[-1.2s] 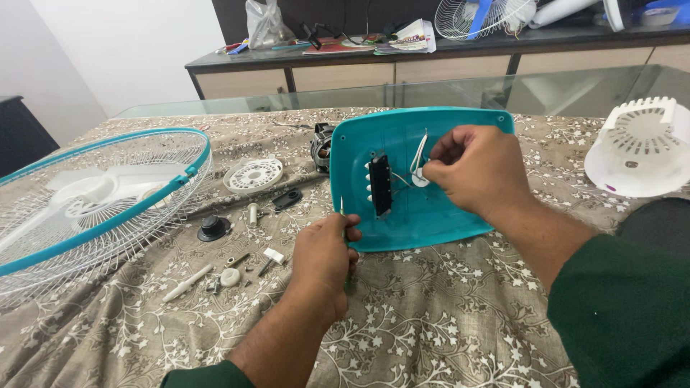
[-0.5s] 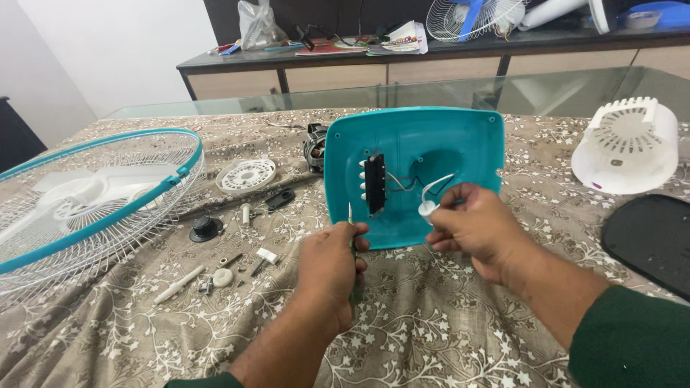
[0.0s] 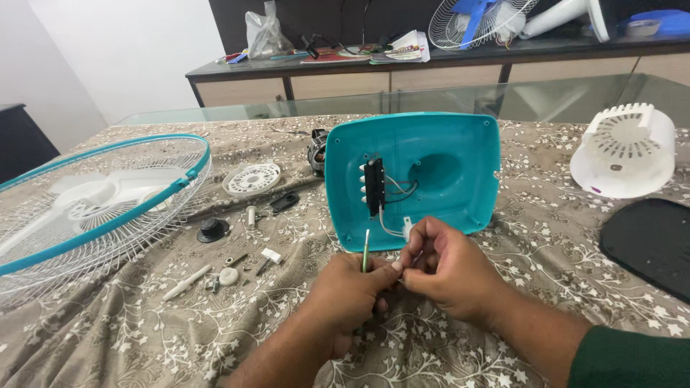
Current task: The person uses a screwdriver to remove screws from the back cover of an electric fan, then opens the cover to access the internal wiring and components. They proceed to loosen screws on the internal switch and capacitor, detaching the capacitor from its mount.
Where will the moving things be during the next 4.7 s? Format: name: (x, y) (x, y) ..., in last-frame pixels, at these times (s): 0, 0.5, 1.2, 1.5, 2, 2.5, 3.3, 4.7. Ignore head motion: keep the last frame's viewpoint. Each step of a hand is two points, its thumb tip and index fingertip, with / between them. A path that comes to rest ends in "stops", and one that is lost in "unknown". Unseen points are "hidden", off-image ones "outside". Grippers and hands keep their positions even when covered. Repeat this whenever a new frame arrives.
green-handled screwdriver: (364, 264) (226, 247) (196, 273) (203, 284) (209, 295) (215, 307) stops
white cylindrical capacitor with wires: (412, 231) (421, 231) (421, 231) (424, 231) (441, 252) (437, 287) (416, 312) (430, 318)
left hand: (395, 268)/(395, 282) (257, 250)/(257, 260) (221, 274)/(221, 265) (234, 281)/(218, 266) (246, 272)/(224, 255) (409, 243)/(414, 248) (418, 244)/(422, 255) (414, 245)/(416, 255)
right hand: (405, 275)/(412, 252) (389, 290)/(399, 281) (402, 267)/(412, 264) (412, 244)/(423, 218) (427, 265)/(422, 243) (418, 299)/(426, 279) (427, 229)/(418, 235) (428, 229)/(426, 237)

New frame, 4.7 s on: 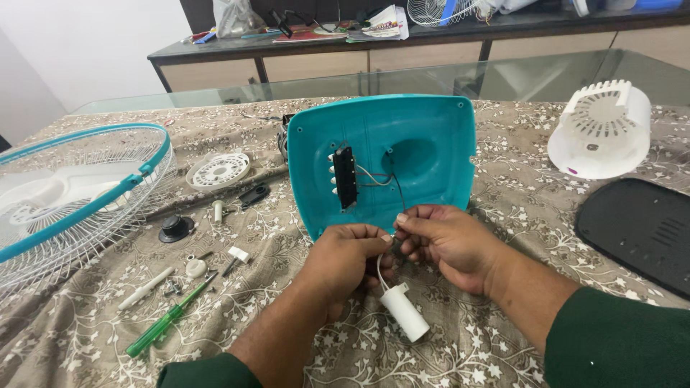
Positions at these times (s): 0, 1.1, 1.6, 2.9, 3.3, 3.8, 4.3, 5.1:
right hand: (404, 219)/(402, 228) (393, 242)/(394, 247) (390, 244)/(391, 248) (399, 228)/(402, 237) (396, 232)/(396, 242) (396, 225)/(397, 236) (393, 230)/(394, 240) (395, 225)/(399, 235)

